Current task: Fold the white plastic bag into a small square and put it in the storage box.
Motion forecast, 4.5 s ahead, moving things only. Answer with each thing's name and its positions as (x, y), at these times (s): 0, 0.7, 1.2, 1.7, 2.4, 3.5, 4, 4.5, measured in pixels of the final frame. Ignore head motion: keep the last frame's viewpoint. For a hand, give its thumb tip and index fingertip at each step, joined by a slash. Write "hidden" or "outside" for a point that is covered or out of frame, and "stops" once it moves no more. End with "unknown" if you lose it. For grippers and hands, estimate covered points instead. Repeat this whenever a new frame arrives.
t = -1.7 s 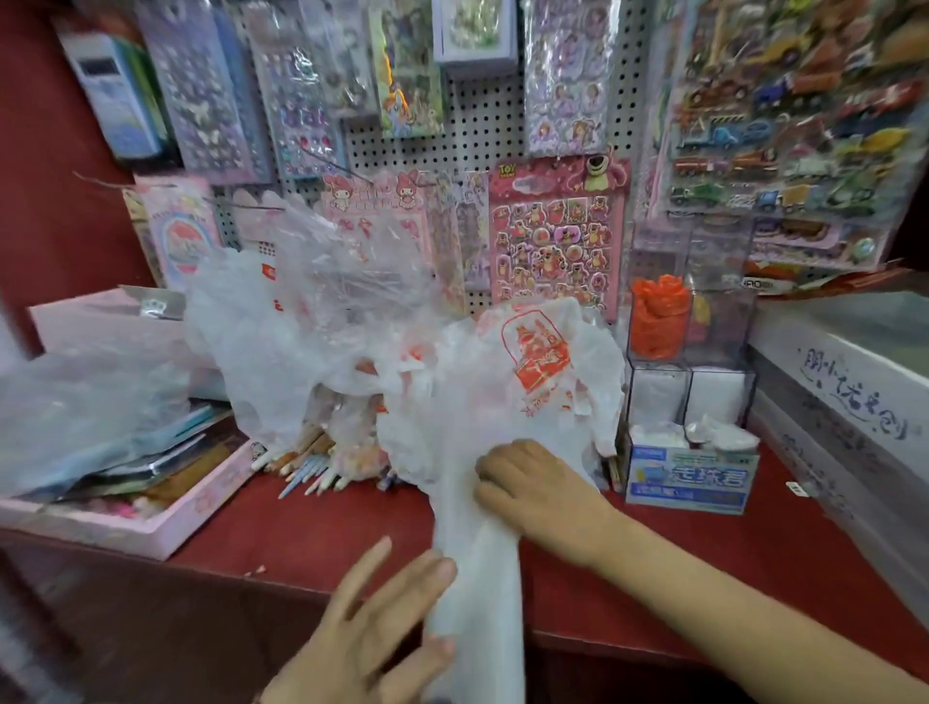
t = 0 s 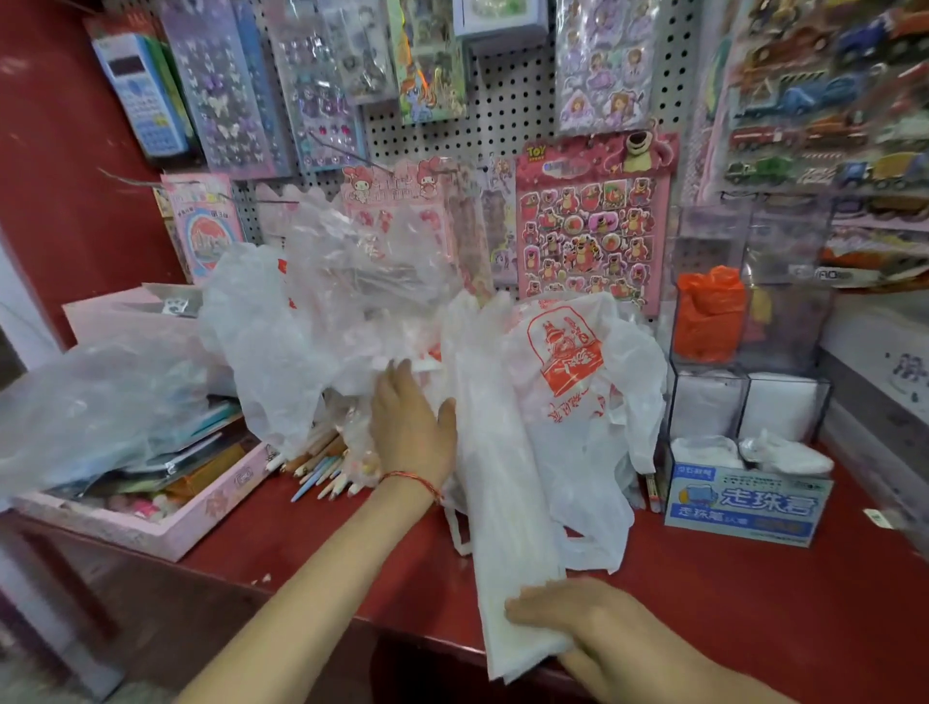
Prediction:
plain white plastic bag: (501, 486) (496, 485) (494, 475) (497, 504) (494, 499) (495, 519) (497, 517) (503, 540)
left hand: (443, 398)/(409, 363) (512, 613)/(504, 625) (488, 625)/(510, 591) (485, 679)/(492, 627) (478, 607)/(464, 601) (476, 614)/(474, 631) (484, 621)/(499, 616) (490, 650)/(487, 635)
right hand: (523, 617)/(485, 581) (532, 581)/(544, 592) (554, 628)/(523, 613) (530, 700)/(534, 645) (529, 588)/(529, 569) (528, 597)/(530, 607) (543, 627)/(525, 631) (526, 670)/(527, 655)

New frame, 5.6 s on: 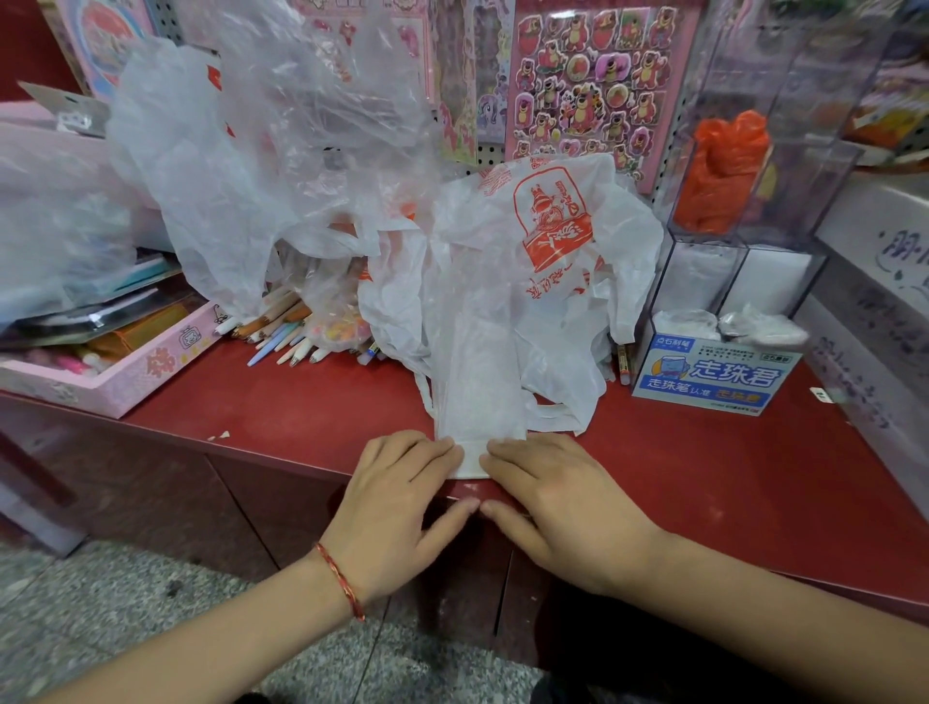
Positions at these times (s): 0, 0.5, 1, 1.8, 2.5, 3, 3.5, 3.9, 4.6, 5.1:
plain white plastic bag: (480, 389) (486, 402) (484, 398) (484, 415) (476, 435) (471, 445) (465, 439) (467, 439) (468, 448) (468, 436)
left hand: (480, 492)/(459, 455) (460, 453)/(449, 476) (446, 480)/(466, 460) (464, 456)/(441, 472) (465, 418)/(449, 418) (458, 428)/(440, 444) (441, 427)/(456, 444) (462, 452)/(458, 447) (462, 461)/(439, 482) (455, 436)/(462, 416)
right hand: (485, 506)/(488, 480) (503, 451)/(499, 452) (512, 491)/(498, 486) (506, 450)/(511, 442) (487, 502)/(483, 487) (480, 510)/(478, 498) (491, 446)/(476, 444) (489, 482)/(486, 474) (486, 454)/(473, 456) (475, 495)/(474, 487)

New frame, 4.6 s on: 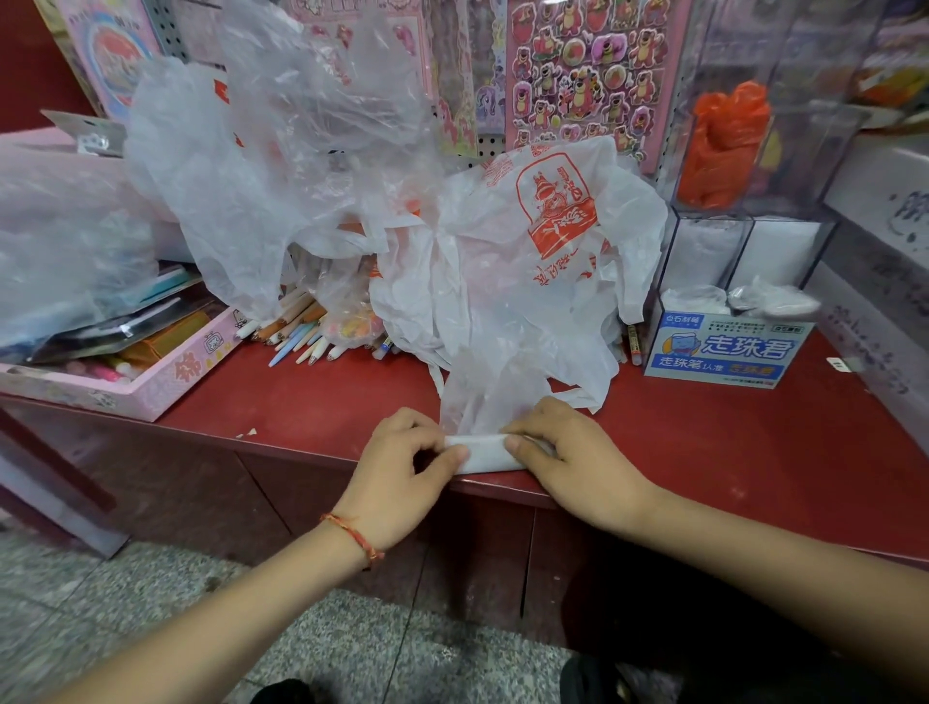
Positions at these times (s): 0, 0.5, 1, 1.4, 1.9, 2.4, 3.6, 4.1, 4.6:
plain white plastic bag: (483, 433) (483, 421) (484, 445) (479, 435) (482, 455) (485, 434) (809, 153) (800, 103) (782, 137)
left hand: (478, 445)/(457, 466) (470, 422)/(476, 403) (483, 417)/(475, 435) (496, 482)/(476, 444) (475, 415)/(470, 432) (491, 386)/(461, 351) (753, 201)/(772, 205) (747, 169)/(780, 168) (727, 197)/(760, 192)
right hand: (501, 438)/(489, 440) (492, 477)/(491, 470) (490, 441)/(483, 444) (491, 427)/(499, 439) (499, 427)/(501, 412) (474, 420)/(482, 418) (836, 139)/(870, 81) (837, 66)/(831, 29) (816, 102)/(810, 87)

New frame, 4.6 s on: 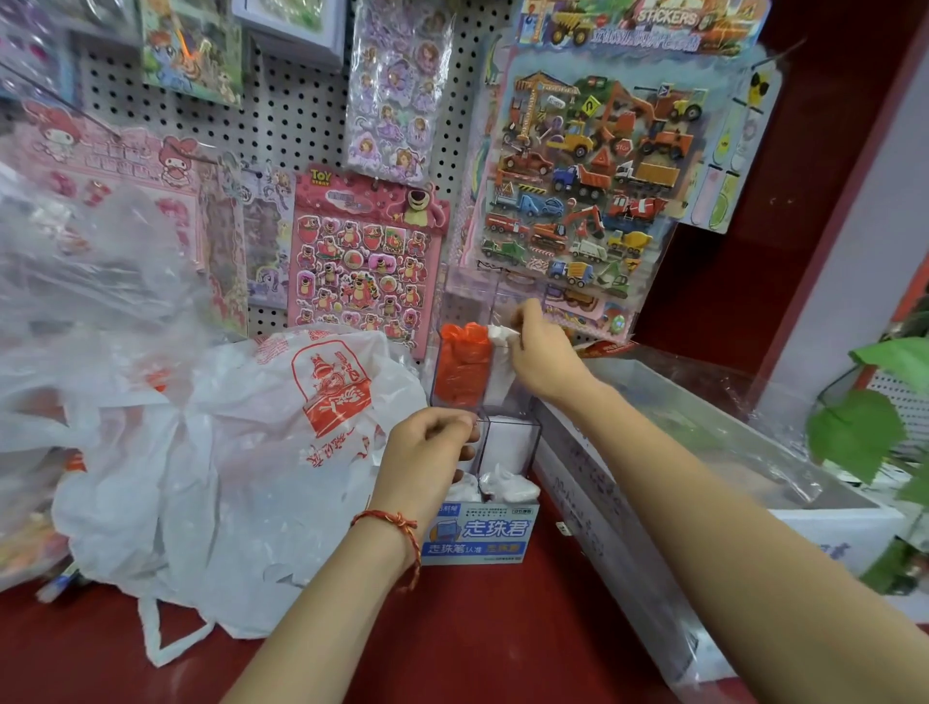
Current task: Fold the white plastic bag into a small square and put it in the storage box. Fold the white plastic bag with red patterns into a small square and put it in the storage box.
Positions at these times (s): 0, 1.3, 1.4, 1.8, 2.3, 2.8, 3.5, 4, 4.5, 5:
white plastic bag with red print: (290, 464) (298, 466) (296, 463) (285, 475) (266, 562) (276, 586) (259, 593) (255, 572) (218, 591) (212, 573)
left hand: (463, 414)/(483, 416) (50, 647)/(80, 631) (31, 669)/(62, 652) (20, 624)/(59, 594) (11, 448)/(46, 430) (73, 577)/(71, 534) outside/(0, 603) outside outside outside
right hand: (518, 340)/(514, 328) (272, 565)/(284, 553) (287, 551)/(285, 553) (347, 504)/(352, 490) (443, 564)/(439, 576) (398, 573)/(394, 563) (367, 640)/(366, 583) (376, 577)/(397, 520) (366, 614)/(398, 492) (384, 555)/(410, 523)

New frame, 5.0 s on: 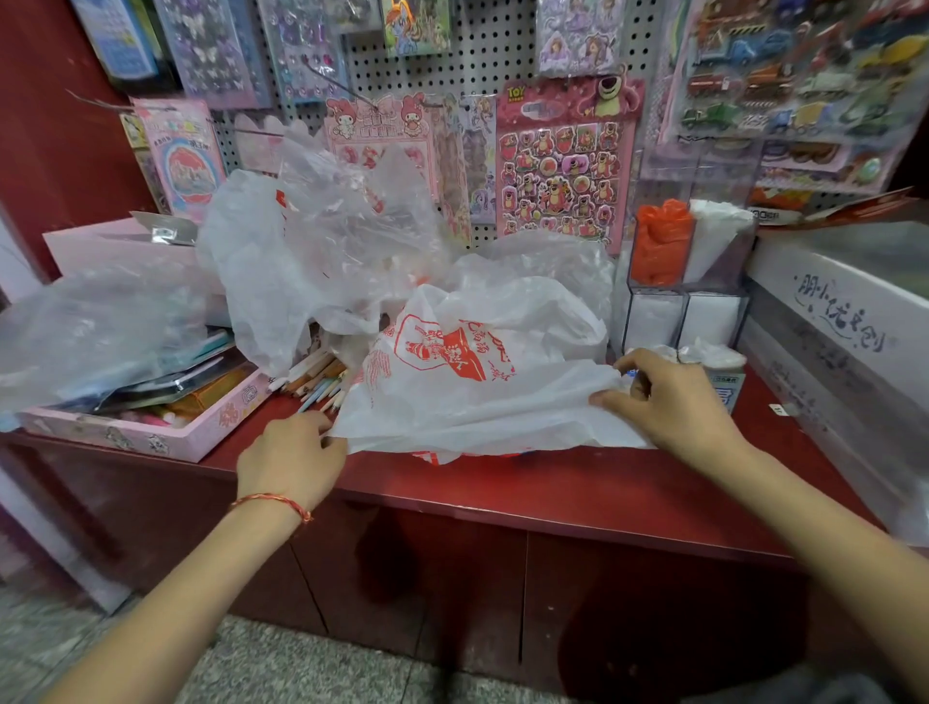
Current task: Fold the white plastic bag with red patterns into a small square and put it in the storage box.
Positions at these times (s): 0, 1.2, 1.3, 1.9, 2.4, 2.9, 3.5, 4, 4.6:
white plastic bag with red print: (486, 375) (486, 424) (491, 435) (500, 457) (505, 466) (497, 463) (471, 472) stops
left hand: (331, 435)/(332, 439) (371, 445)/(364, 509) (352, 429)/(353, 461) (393, 418)/(393, 430) (388, 455)/(388, 464) (345, 442)/(360, 424) (308, 409)/(316, 415) (329, 392)/(335, 421) (318, 392)/(322, 404)
right hand: (592, 391)/(612, 372) (505, 454)/(502, 398) (509, 471)/(499, 411) (525, 438)/(523, 404) (480, 458)/(487, 432) (537, 527)/(522, 528) (437, 631)/(447, 581) (484, 411)/(519, 405) (548, 413)/(565, 429)

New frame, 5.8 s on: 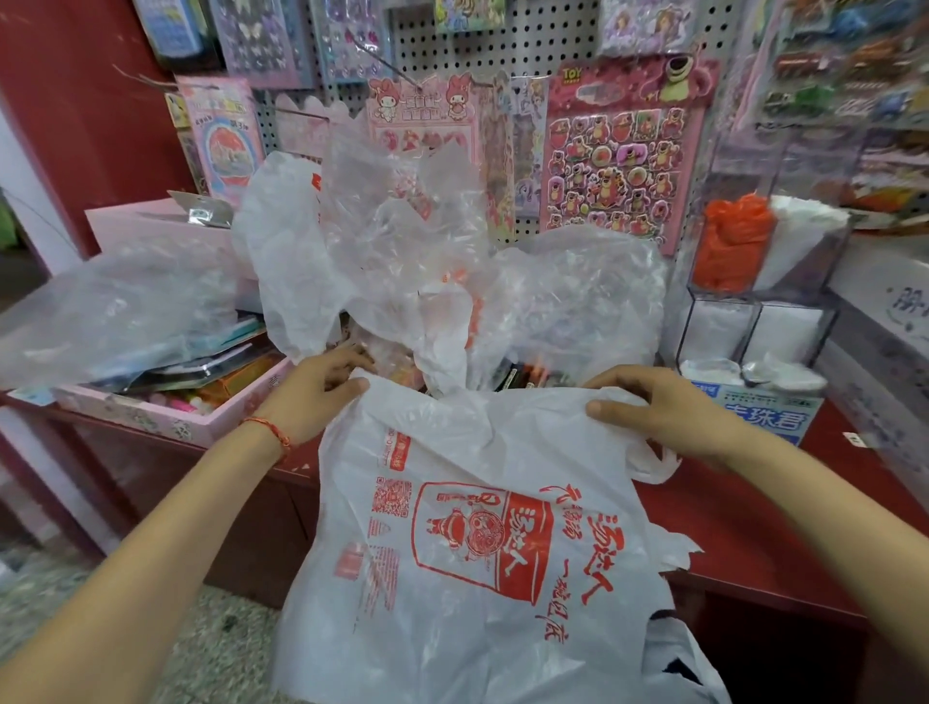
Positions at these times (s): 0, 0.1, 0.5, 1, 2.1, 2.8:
white plastic bag with red print: (486, 540) (496, 553) (461, 545) (477, 639) outside (406, 642)
left hand: (368, 377)/(382, 374) (367, 385)/(371, 390) (302, 387)/(306, 389) (310, 512)/(322, 508) (260, 632)/(263, 638) (174, 592)/(185, 593)
right hand: (583, 402)/(577, 397) (598, 404)/(587, 403) (619, 443)/(625, 454) (408, 572)/(382, 523) (470, 689)/(532, 670) (571, 552)/(584, 555)

